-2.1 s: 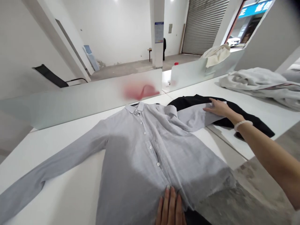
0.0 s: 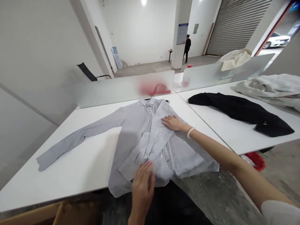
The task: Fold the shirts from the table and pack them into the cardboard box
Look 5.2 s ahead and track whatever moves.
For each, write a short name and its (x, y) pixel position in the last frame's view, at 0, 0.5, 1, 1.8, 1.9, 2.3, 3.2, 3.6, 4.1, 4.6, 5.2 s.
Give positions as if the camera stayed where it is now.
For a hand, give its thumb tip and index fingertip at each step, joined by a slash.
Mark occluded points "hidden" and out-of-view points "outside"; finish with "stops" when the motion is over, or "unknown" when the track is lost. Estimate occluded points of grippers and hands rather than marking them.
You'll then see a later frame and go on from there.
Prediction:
left hand: (152, 173)/(155, 164) (59, 171)/(57, 174) unknown
right hand: (163, 123)/(162, 119) (159, 124)/(159, 118) (159, 123)/(159, 118) (163, 118)/(160, 119) (167, 114)/(161, 117) (167, 123)/(162, 118) (169, 124)/(166, 125) stops

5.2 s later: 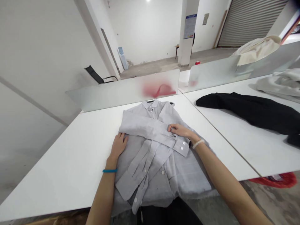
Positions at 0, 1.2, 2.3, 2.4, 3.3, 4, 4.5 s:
right hand: (173, 131)/(169, 132) (173, 131)/(169, 132) (173, 131)/(169, 132) (173, 131)/(169, 132) (173, 131)/(169, 132) (178, 134)/(175, 135) (179, 124)/(178, 121)

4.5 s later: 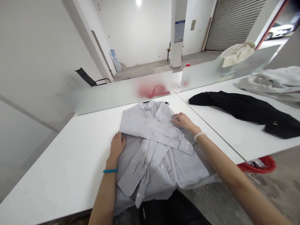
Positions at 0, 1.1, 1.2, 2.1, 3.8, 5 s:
light grey button-up shirt: (155, 148) (156, 148) (158, 148) (158, 148) (161, 149) (153, 135)
left hand: (125, 137)/(123, 132) (125, 137)/(122, 132) (125, 138)/(122, 132) (123, 139)/(122, 133) (103, 151)/(113, 144) (133, 151)/(127, 144)
right hand: (175, 121)/(174, 119) (165, 103)/(166, 104) (169, 100)/(169, 101) (208, 148)/(202, 143) (220, 134)/(209, 131) (182, 132)/(180, 125)

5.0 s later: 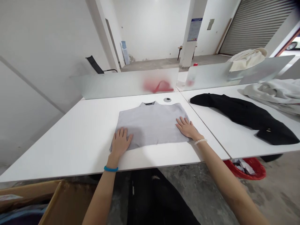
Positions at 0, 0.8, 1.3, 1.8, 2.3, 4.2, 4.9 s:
light grey button-up shirt: (151, 125) (155, 140) (157, 140) (150, 141) (132, 146) outside outside
left hand: (131, 136)/(126, 129) (129, 154)/(123, 144) (159, 144)/(153, 135) (144, 134)/(147, 128) (90, 165)/(93, 161) outside outside
right hand: (178, 125)/(178, 120) (228, 155)/(222, 161) (198, 157)/(195, 167) (177, 131)/(175, 136) (106, 185)/(110, 177) outside outside

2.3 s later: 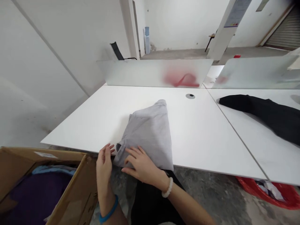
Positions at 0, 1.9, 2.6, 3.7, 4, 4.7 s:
light grey button-up shirt: (149, 137) (24, 213) (6, 218) outside (7, 223) outside
left hand: (110, 147)/(112, 143) outside outside unknown
right hand: (123, 168)/(126, 162) (62, 189)/(53, 186) (36, 195)/(38, 185) (38, 194)/(29, 197) (40, 203)/(47, 199) (131, 149)/(129, 151)

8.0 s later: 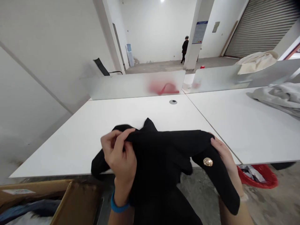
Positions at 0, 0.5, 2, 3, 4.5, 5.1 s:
black cardigan with gold buttons: (159, 156) (159, 143) (146, 147) (154, 146) (152, 125) (152, 132)
left hand: (125, 133)/(133, 125) (155, 159)/(151, 145) (117, 148)/(112, 139) (113, 147)/(111, 153) (127, 86)/(119, 75) (142, 136)/(141, 129)
right hand: (205, 136)/(199, 136) (196, 140)/(195, 134) (193, 143)/(189, 134) (182, 155)/(171, 149) (184, 83)/(191, 74) (168, 123)/(167, 117)

